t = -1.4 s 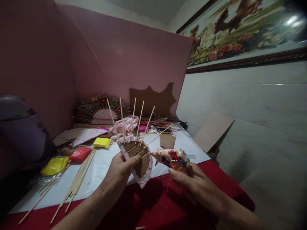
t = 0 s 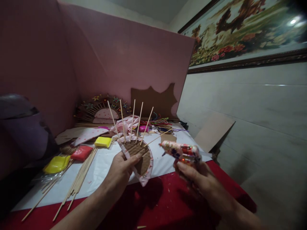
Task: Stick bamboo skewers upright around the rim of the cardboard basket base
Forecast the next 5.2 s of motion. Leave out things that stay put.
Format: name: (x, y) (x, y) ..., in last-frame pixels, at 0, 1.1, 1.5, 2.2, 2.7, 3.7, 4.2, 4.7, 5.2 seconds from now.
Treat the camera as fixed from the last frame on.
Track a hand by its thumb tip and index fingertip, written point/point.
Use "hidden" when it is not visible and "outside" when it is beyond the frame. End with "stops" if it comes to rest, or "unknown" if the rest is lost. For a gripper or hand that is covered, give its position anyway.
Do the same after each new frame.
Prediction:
colorful patterned hot glue gun: (183, 153) (169, 154) stops
left hand: (143, 154)/(144, 147) (145, 155)/(148, 148) (147, 157)/(149, 150) (149, 157)/(151, 151) (149, 157)/(151, 151) (149, 159)/(152, 153) (150, 159)/(152, 152) (150, 160)/(151, 156) (149, 160)/(151, 155)
right hand: (178, 162)/(178, 170) (158, 132)/(159, 137) (159, 134)/(161, 140) (159, 136)/(161, 142) stops

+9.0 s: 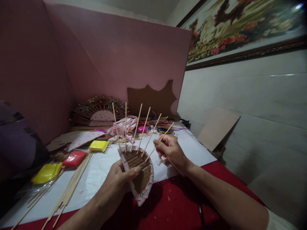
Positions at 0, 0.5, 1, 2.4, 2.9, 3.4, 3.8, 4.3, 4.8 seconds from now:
semicircular cardboard base with pink fabric rim: (137, 171) (137, 171) (137, 171) (130, 172) (111, 164) (88, 156) (122, 160) (133, 163) (133, 165)
bamboo skewer: (159, 142) (159, 142) (159, 142) (157, 128) (139, 101) (110, 92) (145, 128) (150, 134) (151, 135)
bamboo skewer: hidden hidden hidden hidden hidden hidden (163, 131) (160, 144) (160, 143)
left hand: (143, 167)/(148, 161) (143, 166)/(147, 161) (143, 166)/(146, 163) (134, 166)/(140, 153) (114, 150)/(120, 140) (93, 147)/(95, 130) (129, 154)/(131, 147) (140, 161)/(140, 152) (141, 162)/(140, 153)
right hand: (154, 140)/(159, 147) (154, 140)/(159, 147) (154, 140)/(159, 147) (144, 145)/(144, 148) unknown

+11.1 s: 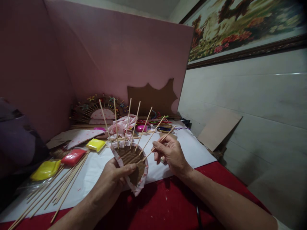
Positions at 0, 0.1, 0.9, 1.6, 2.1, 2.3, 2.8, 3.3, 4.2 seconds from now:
bamboo skewer: (152, 135) (152, 135) (152, 135) (152, 135) (147, 130) (148, 132) (149, 135) stops
bamboo skewer: (159, 144) (159, 144) (159, 144) (159, 143) (155, 138) (155, 139) (156, 141) stops
right hand: (154, 141)/(159, 144) (154, 141)/(159, 144) (154, 141)/(159, 144) (153, 141)/(159, 144) (153, 141)/(151, 148) (151, 144)/(151, 151) (149, 145)/(153, 153) stops

